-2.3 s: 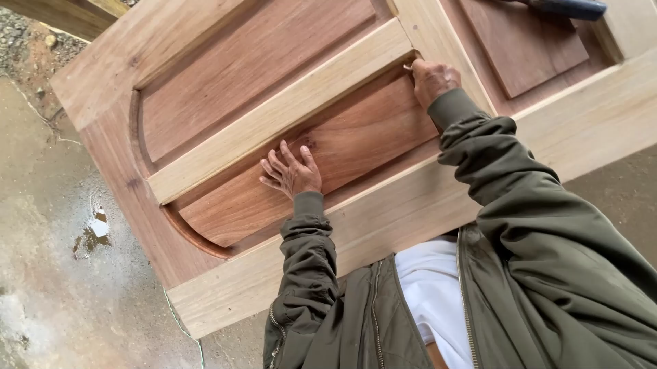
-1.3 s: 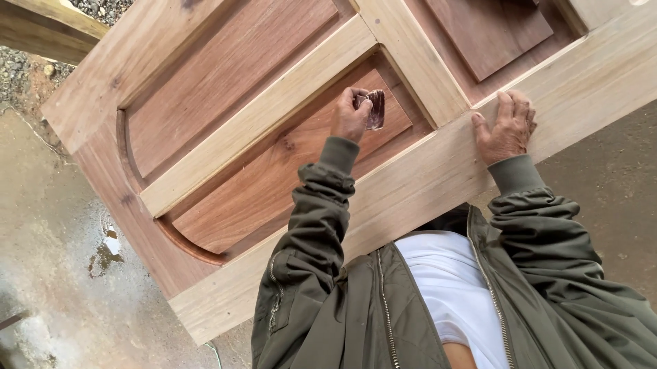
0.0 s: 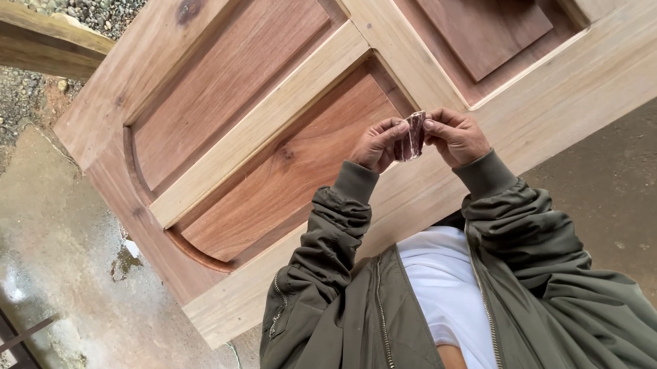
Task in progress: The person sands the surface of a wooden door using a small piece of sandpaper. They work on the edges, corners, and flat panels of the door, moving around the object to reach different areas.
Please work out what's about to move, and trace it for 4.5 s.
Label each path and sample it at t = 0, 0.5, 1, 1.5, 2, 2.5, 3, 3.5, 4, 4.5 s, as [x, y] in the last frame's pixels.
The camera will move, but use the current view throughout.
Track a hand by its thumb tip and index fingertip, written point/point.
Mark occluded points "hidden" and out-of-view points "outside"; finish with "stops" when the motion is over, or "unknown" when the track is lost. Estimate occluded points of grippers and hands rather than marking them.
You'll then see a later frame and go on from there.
small folded piece of maroon sandpaper: [412, 136] [411, 135] [415, 133] [408, 132] [401, 123] [400, 121] [402, 103] [410, 120] [426, 132] [414, 121]
left hand: [406, 125]/[408, 126] [399, 128]/[398, 122] [409, 122]/[407, 117] [405, 120]/[399, 110] [401, 110]/[378, 103] [407, 121]/[400, 120] [409, 103]/[403, 101] [410, 112]/[405, 117] [423, 126]/[421, 128] [419, 122]/[413, 117]
right hand: [426, 122]/[425, 119] [430, 117]/[427, 116] [423, 114]/[421, 112] [419, 115]/[418, 109] [403, 124]/[405, 111] [403, 128]/[407, 116] [477, 111]/[491, 88] [477, 113]/[488, 92] stops

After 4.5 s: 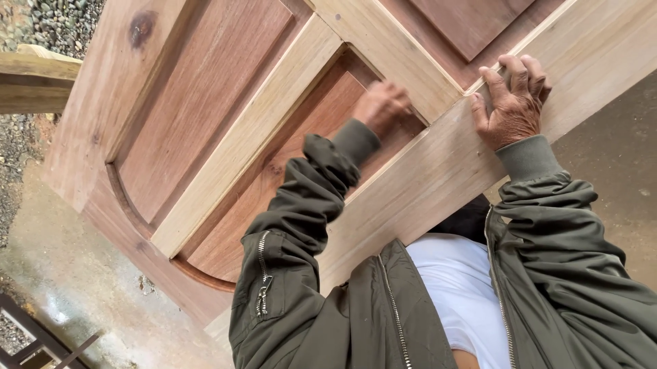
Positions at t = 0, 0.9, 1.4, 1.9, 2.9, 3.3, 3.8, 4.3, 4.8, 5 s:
small folded piece of maroon sandpaper: [404, 112] [414, 116] [414, 115] [414, 110] [416, 114] [417, 113] [405, 99] [415, 109] [419, 115] [414, 116]
left hand: [410, 113]/[403, 108] [402, 118]/[406, 116] [410, 120]/[408, 127] [412, 113]/[408, 123] [414, 120]/[415, 118] [416, 120]/[410, 121] [404, 105]/[404, 107] [407, 118]/[413, 115] [409, 123]/[413, 122] [406, 124]/[405, 129]
right hand: [474, 97]/[480, 75] [476, 96]/[481, 74] [476, 95]/[481, 73] [475, 96]/[481, 73] [443, 110]/[463, 72] [417, 161]/[429, 124] [485, 104]/[512, 64] stops

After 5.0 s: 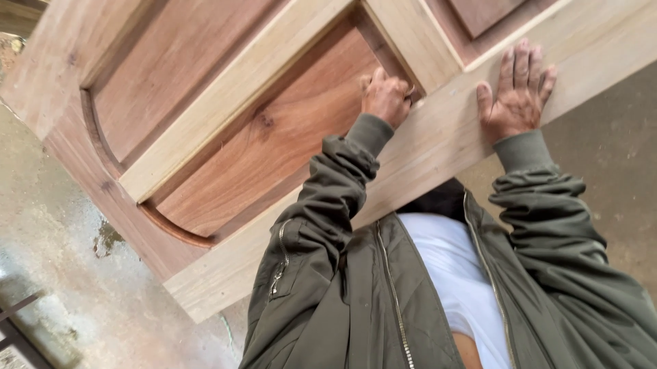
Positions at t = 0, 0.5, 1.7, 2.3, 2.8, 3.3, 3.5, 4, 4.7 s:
small folded piece of maroon sandpaper: [412, 92] [413, 91] [412, 89] [409, 80] [407, 83] [413, 87] [404, 79] [403, 77] [376, 118]
left hand: [402, 99]/[400, 103] [410, 97]/[406, 98] [413, 96]/[405, 101] [398, 84]/[408, 83] [409, 90]/[400, 89] [405, 94]/[408, 93] [402, 89]/[406, 83] [402, 83]/[401, 83] [390, 115]/[381, 116]

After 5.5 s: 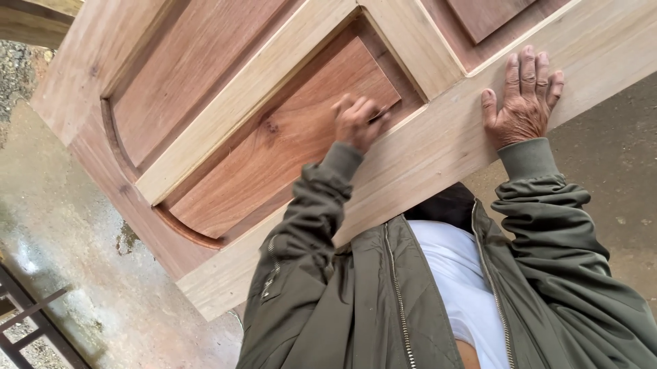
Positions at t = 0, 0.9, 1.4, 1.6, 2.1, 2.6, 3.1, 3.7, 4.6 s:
small folded piece of maroon sandpaper: [378, 117] [368, 131] [388, 114] [404, 107] [375, 120] [398, 104] [397, 110] [377, 132] [407, 111]
left hand: [390, 115]/[377, 117] [379, 130]/[368, 129] [399, 110]/[389, 111] [413, 104]/[402, 104] [384, 110]/[375, 117] [401, 97]/[392, 106] [402, 105]/[393, 105] [373, 129]/[377, 123] [401, 117]/[405, 106]

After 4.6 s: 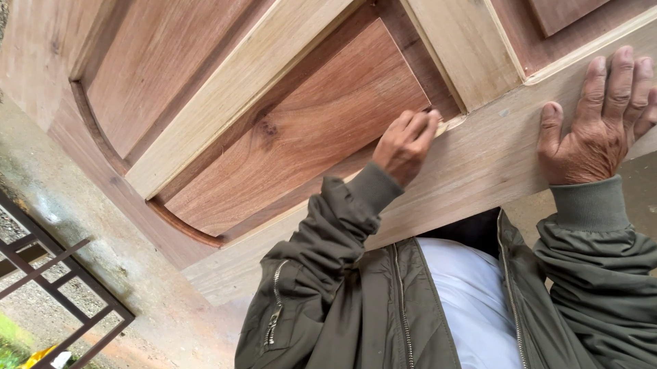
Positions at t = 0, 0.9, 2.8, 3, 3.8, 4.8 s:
small folded piece of maroon sandpaper: [435, 119] [449, 107] [399, 146] [365, 164] [402, 148] [438, 126]
left hand: [427, 126]/[434, 113] [437, 116]/[447, 104] [393, 145]/[397, 136] [360, 163]/[366, 152] [391, 143]/[402, 146] [442, 153]/[449, 129]
right hand: [552, 99]/[599, 58] [550, 102]/[597, 59] [553, 105]/[599, 64] [552, 106]/[595, 66] [549, 105]/[592, 68] [425, 153]/[434, 123]

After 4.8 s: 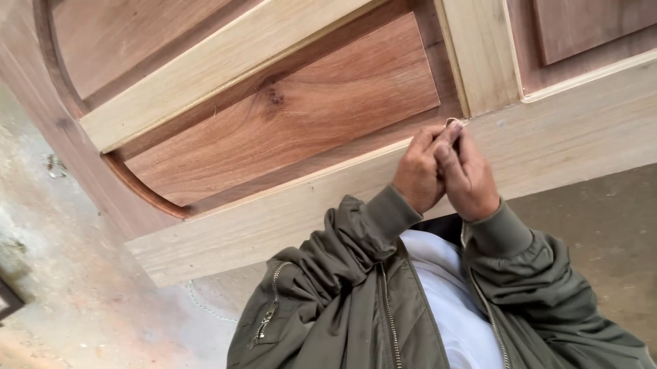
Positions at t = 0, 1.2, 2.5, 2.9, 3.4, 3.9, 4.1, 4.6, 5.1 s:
small folded piece of maroon sandpaper: [454, 124] [460, 87] [425, 117] [423, 128] [382, 153] [324, 169] [361, 160] [215, 203] [231, 200]
left hand: [450, 150]/[462, 128] [263, 202]/[258, 191] [260, 207]/[254, 196] [273, 227]/[254, 228] [270, 221]/[253, 226] [267, 222]/[251, 230] [253, 224]/[238, 234] [252, 230]/[237, 241] [246, 235]/[234, 248]
right hand: [440, 145]/[447, 122] [448, 85]/[462, 93] [433, 112]/[426, 113] [416, 126]/[427, 120] [370, 147]/[374, 149] [316, 165]/[320, 166] [347, 153]/[356, 158] [213, 196]/[216, 203] [223, 192]/[228, 199]

